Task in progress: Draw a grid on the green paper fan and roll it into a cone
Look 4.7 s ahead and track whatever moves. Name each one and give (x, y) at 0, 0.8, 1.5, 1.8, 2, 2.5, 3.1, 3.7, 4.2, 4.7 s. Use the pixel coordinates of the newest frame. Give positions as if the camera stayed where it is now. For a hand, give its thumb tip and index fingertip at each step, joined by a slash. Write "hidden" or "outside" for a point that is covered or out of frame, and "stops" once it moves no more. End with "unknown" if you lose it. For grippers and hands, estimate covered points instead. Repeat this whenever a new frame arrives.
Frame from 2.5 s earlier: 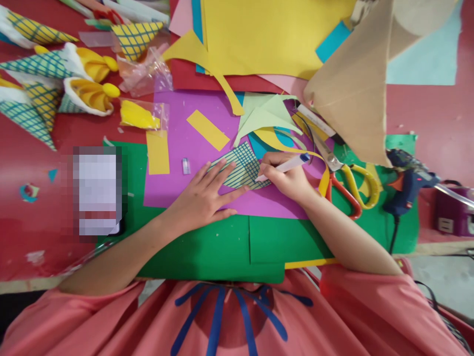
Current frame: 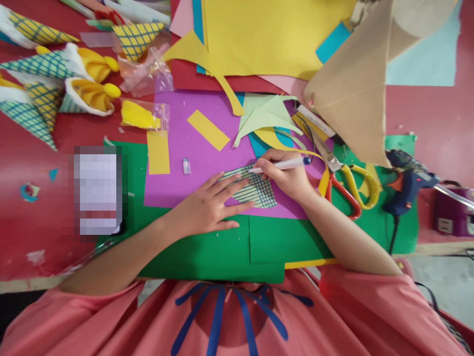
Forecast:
light green paper fan with grid lines: (253, 187) (252, 182) (251, 180) (250, 177) (250, 177) (250, 177) (248, 174) (246, 171) stops
left hand: (235, 221)/(255, 204) (236, 217)/(253, 198) stops

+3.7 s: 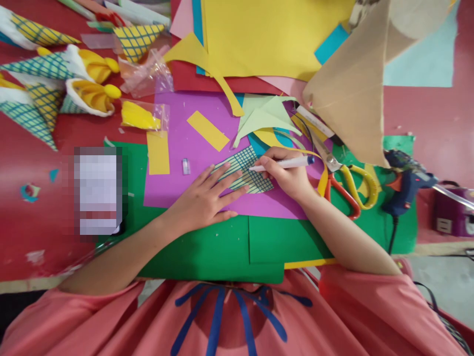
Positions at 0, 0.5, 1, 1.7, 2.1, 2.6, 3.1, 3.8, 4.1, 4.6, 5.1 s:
light green paper fan with grid lines: (245, 171) (245, 172) (243, 169) (243, 167) (242, 166) (241, 165) (242, 166) (242, 165) (241, 166) (253, 188) (252, 188)
left hand: (232, 210)/(249, 190) (233, 210)/(249, 189) (233, 209)/(248, 187) (233, 210)/(248, 191) (233, 210)/(248, 189) (233, 209)/(248, 188) (232, 209)/(248, 189) (232, 209)/(249, 188) (232, 208)/(248, 188) (236, 221)/(250, 198) (236, 217)/(249, 198)
right hand: (259, 158)/(259, 170) (254, 164)/(256, 176) (255, 161)/(256, 172) (256, 164)/(259, 176) (260, 163)/(261, 175) (258, 167)/(264, 179) (258, 169)/(267, 182) (258, 170)/(273, 182) (261, 169)/(267, 183) (263, 154)/(258, 165) (253, 162)/(252, 169)

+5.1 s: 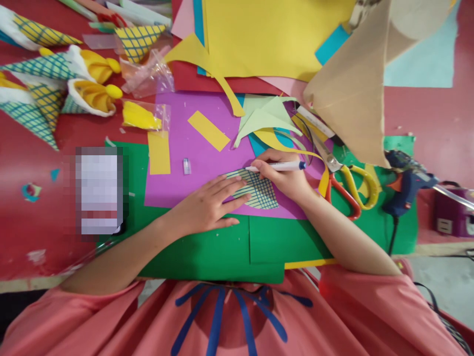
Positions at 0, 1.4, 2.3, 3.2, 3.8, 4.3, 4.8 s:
light green paper fan with grid lines: (253, 188) (253, 184) (251, 180) (248, 175) (246, 172) stops
left hand: (236, 217)/(249, 198) (235, 214)/(249, 195) (234, 212)/(247, 192) (234, 209)/(247, 188) (233, 206)/(244, 184) (233, 207)/(247, 188) (233, 207)/(248, 189)
right hand: (253, 162)/(253, 169) (252, 164)/(253, 171) (254, 163)/(255, 173) (254, 165)/(256, 174) (256, 164)/(257, 173) (257, 166)/(259, 177) (258, 167)/(263, 180)

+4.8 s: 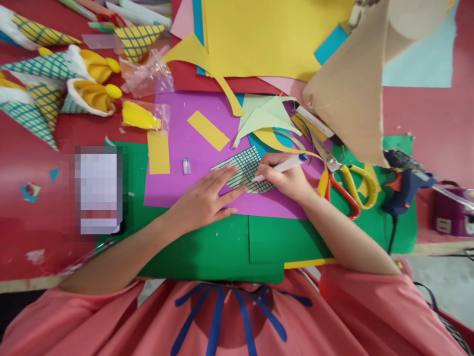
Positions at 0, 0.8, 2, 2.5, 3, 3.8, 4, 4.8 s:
light green paper fan with grid lines: (246, 171) (242, 165) hidden (243, 165) (256, 186) (255, 186) (255, 186) (254, 181)
right hand: (257, 167)/(263, 180) (257, 165)/(263, 178) (258, 166)/(267, 180) (261, 166)/(267, 180) (259, 159)/(256, 163) (255, 164)/(255, 172) stops

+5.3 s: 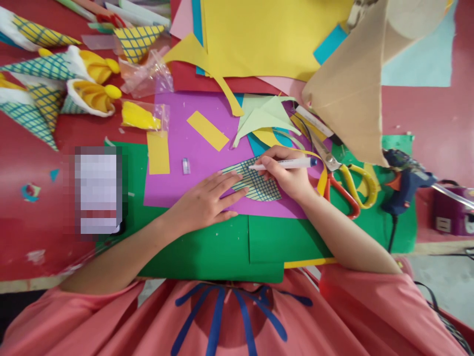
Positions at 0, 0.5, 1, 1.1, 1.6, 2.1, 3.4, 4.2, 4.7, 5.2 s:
light green paper fan with grid lines: (253, 180) (252, 178) (252, 177) (251, 173) (249, 170) (248, 168) (243, 163) (244, 163) (247, 167) (250, 171)
white marker with blue end: (284, 164) (275, 167) (287, 163) (285, 164) (274, 167) (283, 166) (276, 168) (279, 168) (279, 170) (287, 164)
left hand: (233, 210)/(247, 190) (234, 207)/(245, 187) (232, 206)/(245, 186) (231, 204)/(244, 182) stops
right hand: (260, 158)/(259, 167) (252, 164)/(254, 172) (264, 155)/(262, 164) (263, 157)/(259, 165) (252, 164)/(252, 172) (260, 160)/(259, 171) (254, 165)/(258, 176) (257, 167)/(264, 180) (257, 171)/(270, 182) (264, 156)/(260, 167)

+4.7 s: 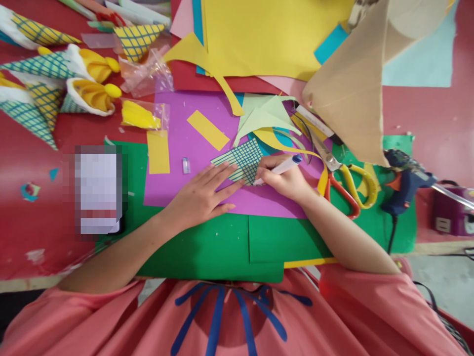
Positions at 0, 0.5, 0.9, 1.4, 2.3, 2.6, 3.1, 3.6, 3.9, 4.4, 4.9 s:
light green paper fan with grid lines: (247, 166) (250, 171) (256, 184) (256, 184) (256, 184) (255, 179) (255, 178) (252, 170) (252, 170) (252, 170) (249, 166)
white marker with blue end: (279, 170) (288, 164) (274, 166) (272, 166) (279, 165) (275, 167) (280, 166) (277, 167) (274, 167) (276, 167) (285, 164)
right hand: (257, 171)/(271, 182) (265, 155)/(261, 167) (252, 163)/(251, 168) (249, 165)/(250, 167) (256, 161)/(257, 169) (253, 163)/(253, 170) (255, 164)/(257, 174) (254, 163)/(255, 171) (253, 164)/(255, 172) (254, 164)/(258, 175) (262, 158)/(261, 169)

